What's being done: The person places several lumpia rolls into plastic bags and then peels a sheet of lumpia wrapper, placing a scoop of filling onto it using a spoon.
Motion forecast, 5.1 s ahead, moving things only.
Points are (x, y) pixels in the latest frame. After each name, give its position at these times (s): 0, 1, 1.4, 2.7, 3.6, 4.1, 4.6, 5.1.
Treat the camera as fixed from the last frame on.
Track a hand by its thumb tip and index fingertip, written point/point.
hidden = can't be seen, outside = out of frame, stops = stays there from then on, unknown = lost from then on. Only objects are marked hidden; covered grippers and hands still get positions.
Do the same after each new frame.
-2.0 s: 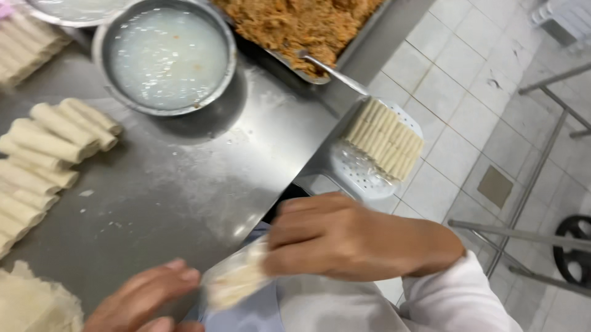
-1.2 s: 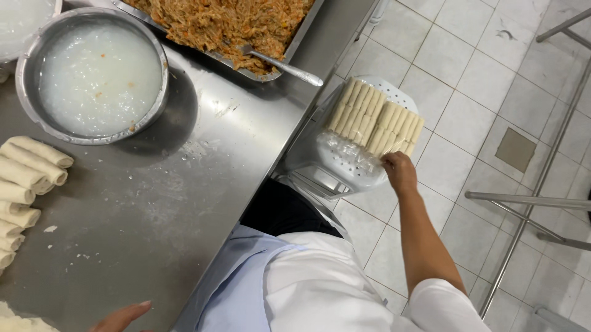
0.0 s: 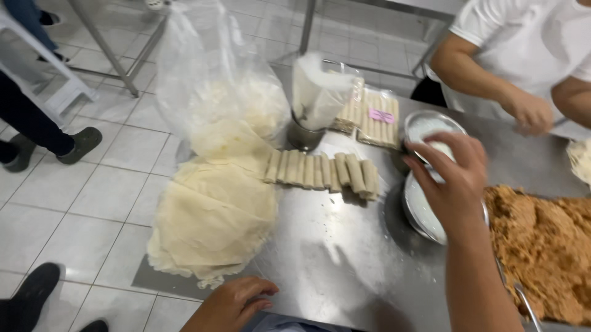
clear plastic bag: hidden hidden hidden (309, 231) (310, 244) stops
lumpia roll: hidden hidden hidden (289, 170) (285, 270) (279, 273) stops
lumpia roll: hidden hidden hidden hidden (326, 200) (275, 262) (285, 262) (279, 262)
lumpia roll: hidden hidden hidden (368, 178) (368, 178) (368, 178) (366, 178) (295, 240)
left hand: (271, 304)/(277, 294) (206, 331)/(224, 309) (251, 293)/(227, 224) (350, 277)/(346, 265) (268, 281)/(272, 271) (265, 279)/(267, 252) (268, 276)/(271, 261) (273, 288)/(267, 239)
right hand: (411, 151)/(412, 146) (331, 68)/(335, 53) unknown

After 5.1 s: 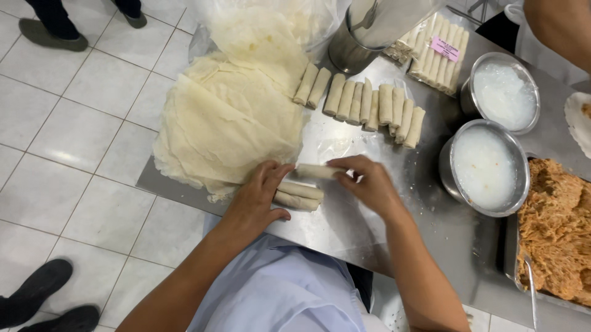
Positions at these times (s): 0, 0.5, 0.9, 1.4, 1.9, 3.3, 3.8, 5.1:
clear plastic bag: (344, 157) (344, 157) (344, 157) (365, 187) (370, 182) (378, 188) (378, 196) (409, 211)
lumpia roll: (296, 202) (297, 203) (330, 237) (433, 251) (381, 243) (396, 249) hidden (368, 197)
lumpia roll: (301, 191) (296, 191) (337, 228) (434, 240) (382, 234) (406, 244) hidden (382, 192)
lumpia roll: (319, 172) (297, 182) (338, 219) hidden hidden hidden hidden (387, 187)
left hand: (289, 215)/(292, 164) (288, 207)/(298, 174) (326, 239)/(334, 210) (333, 224)/(333, 234) (348, 223)/(342, 224) (376, 226)/(368, 227) (382, 237)/(385, 243) (404, 271)/(399, 281)
right hand: (339, 176)/(334, 160) (296, 214)/(304, 177) (331, 243)/(335, 202) (430, 273)/(436, 237) (387, 261)/(380, 225) (390, 266)/(393, 241) (363, 249)/(373, 239) (362, 209)/(388, 179)

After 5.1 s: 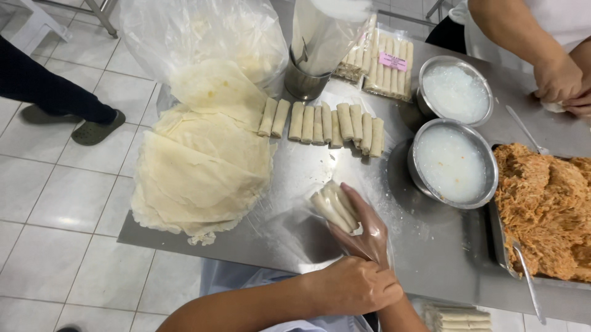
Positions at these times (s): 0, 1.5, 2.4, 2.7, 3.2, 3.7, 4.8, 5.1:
clear plastic bag: (353, 221) (362, 217) stops
lumpia roll: (268, 117) (268, 117) (269, 116) (245, 98) (275, 236) (278, 246) (267, 245) (272, 225)
lumpia roll: (281, 118) (281, 118) (281, 118) (278, 114) (302, 150) (280, 229) (276, 233) (284, 214)
left hand: (383, 279)/(379, 291) (379, 274)/(372, 266) (276, 131)/(271, 117) (241, 111)/(241, 96) (261, 241)/(260, 234) (268, 248)/(267, 238) (266, 252)/(264, 215) (273, 246)/(251, 209)
right hand: (330, 225)/(347, 193) (341, 216)/(346, 183) (371, 183)/(370, 162) (271, 137)/(269, 121) (310, 163)/(303, 146) (294, 234)/(284, 221) (278, 251)/(278, 216) (279, 240)/(277, 211)

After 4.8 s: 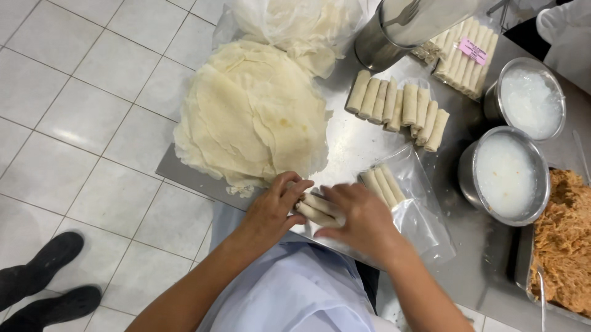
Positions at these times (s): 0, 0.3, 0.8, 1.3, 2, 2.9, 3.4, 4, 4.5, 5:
clear plastic bag: (408, 205) (408, 205) (408, 205) (408, 205) (408, 205) (408, 205) (408, 205) (420, 216) (386, 237) (388, 233)
lumpia roll: (371, 187) (371, 187) (371, 187) (371, 187) (371, 187) (371, 187) (371, 187) (383, 198) (339, 232) (350, 237)
lumpia roll: (383, 186) (383, 186) (383, 186) (383, 186) (383, 186) (383, 186) (383, 186) (390, 194) (350, 226) (360, 232)
lumpia roll: (392, 183) (392, 183) (392, 183) (392, 183) (392, 183) (392, 183) (392, 183) (399, 190) (361, 220) (368, 227)
lumpia roll: (316, 215) (327, 195) (321, 214) (326, 218) (312, 216) (309, 214) (357, 248) (436, 240) (397, 259) (395, 233)
lumpia roll: (319, 204) (334, 187) (323, 200) (327, 206) (316, 204) (308, 203) (358, 238) (442, 236) (399, 249) (402, 228)
lumpia roll: (357, 91) (357, 91) (357, 91) (357, 91) (363, 86) (311, 192) (358, 229) (447, 231) (404, 240) (408, 224)
left hand: (303, 219)/(312, 183) (322, 217)/(307, 174) (321, 217)/(330, 186) (315, 218)/(332, 187) (298, 223)/(303, 192) (296, 222)/(306, 184) (334, 253)/(349, 216) (370, 193)/(393, 183) (329, 230)/(353, 207) (338, 235)/(357, 212)
right hand: (318, 222)/(325, 187) (323, 211)/(328, 182) (348, 206)/(347, 195) (364, 206)/(345, 204) (346, 111)/(356, 102) (323, 201)/(313, 188) (350, 257)/(352, 221) (427, 250)/(439, 235) (387, 261)/(395, 245) (384, 243)/(396, 223)

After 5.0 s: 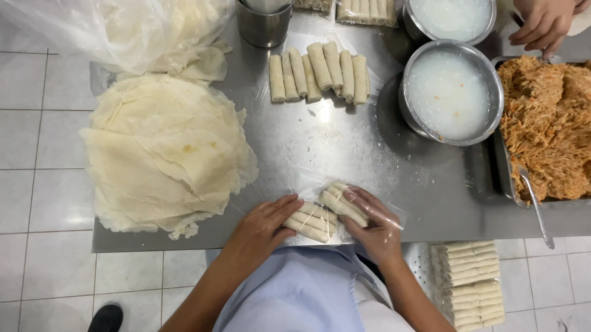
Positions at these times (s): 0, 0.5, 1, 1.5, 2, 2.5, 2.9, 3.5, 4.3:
clear plastic bag: (340, 210) (340, 209) (333, 199) (327, 195) (352, 194) (329, 193) (316, 188) (314, 189) (327, 195)
lumpia roll: (306, 230) (307, 222) (297, 213) (290, 214) (288, 211) (285, 208) (283, 205) (282, 207) (293, 208)
lumpia roll: (313, 220) (314, 214) (302, 203) (296, 205) (293, 201) (289, 197) (287, 194) (287, 195) (300, 194)
lumpia roll: (319, 212) (317, 203) (305, 194) (299, 195) (296, 191) (294, 188) (291, 185) (292, 186) (304, 185)
lumpia roll: (342, 210) (336, 206) (310, 184) (297, 183) (297, 180) (296, 177) (296, 174) (297, 176) (309, 175)
lumpia roll: (348, 202) (344, 200) (313, 174) (299, 173) (299, 170) (300, 167) (300, 165) (302, 165) (315, 165)
lumpia roll: (353, 195) (352, 194) (316, 165) (301, 163) (302, 160) (303, 157) (304, 155) (306, 156) (320, 156)
left hand: (294, 232)/(302, 203) (288, 218)/(297, 198) (281, 213)/(290, 187) (284, 185)/(267, 141) (318, 210)/(325, 202) (292, 178)/(295, 170) (263, 189)/(265, 165) (256, 201)/(256, 192) (264, 201)/(269, 187)
right hand: (344, 220)/(347, 196) (343, 230)/(351, 193) (355, 215)/(352, 180) (339, 202)/(332, 173) (386, 183)/(385, 172) (362, 213)/(365, 204) (379, 249)/(351, 222) (323, 196)/(321, 200) (352, 196)/(340, 206)

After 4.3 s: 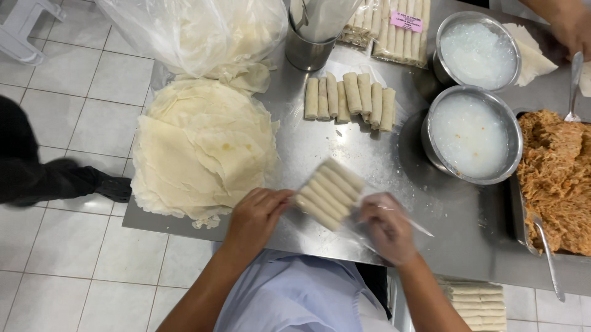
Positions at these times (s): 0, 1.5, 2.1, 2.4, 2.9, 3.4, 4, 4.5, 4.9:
clear plastic bag: (351, 205) (382, 220) (382, 220) (382, 220) (382, 220) (382, 220) (382, 220) (399, 226) (398, 224)
lumpia roll: (316, 214) (354, 222) (354, 222) (354, 222) (354, 222) (354, 222) (354, 222) (361, 227) (359, 225)
lumpia roll: (322, 204) hidden hidden (361, 212) (361, 212) (361, 212) (361, 212) (368, 220) (366, 217)
lumpia roll: (328, 196) hidden hidden (368, 205) (368, 205) (368, 205) (368, 205) (374, 213) (372, 210)
lumpia roll: (333, 187) hidden hidden (375, 198) (375, 198) (375, 198) (375, 198) (379, 204) (378, 202)
lumpia roll: (339, 180) hidden hidden (380, 192) stops
lumpia roll: (344, 172) hidden hidden (386, 185) stops
lumpia roll: (311, 98) (285, 225) (284, 224) (284, 224) (279, 222) (282, 221) (370, 283) (411, 259) (392, 251)
lumpia roll: (323, 98) (300, 185) (286, 212) (287, 212) (280, 211) (281, 210) (371, 271) (417, 250) (399, 243)
lumpia roll: (387, 109) (387, 109) (387, 109) (385, 107) (290, 197) (284, 200) (370, 260) (421, 241) (404, 235)
left hand: (287, 206)/(294, 193) (272, 226)/(272, 218) (273, 223)/(276, 209) (273, 223)/(277, 209) (275, 234)/(275, 178) (278, 229)/(284, 193) (335, 275)/(340, 222) (354, 231)/(381, 190) (351, 231)/(379, 192)
right hand: (369, 215)/(357, 222) (326, 191)/(320, 176) (324, 185)/(324, 176) (379, 126)/(395, 100) (304, 203)/(294, 190) (292, 216)/(286, 195) (375, 292)/(369, 261) (411, 264)/(418, 241) (392, 268)/(400, 230)

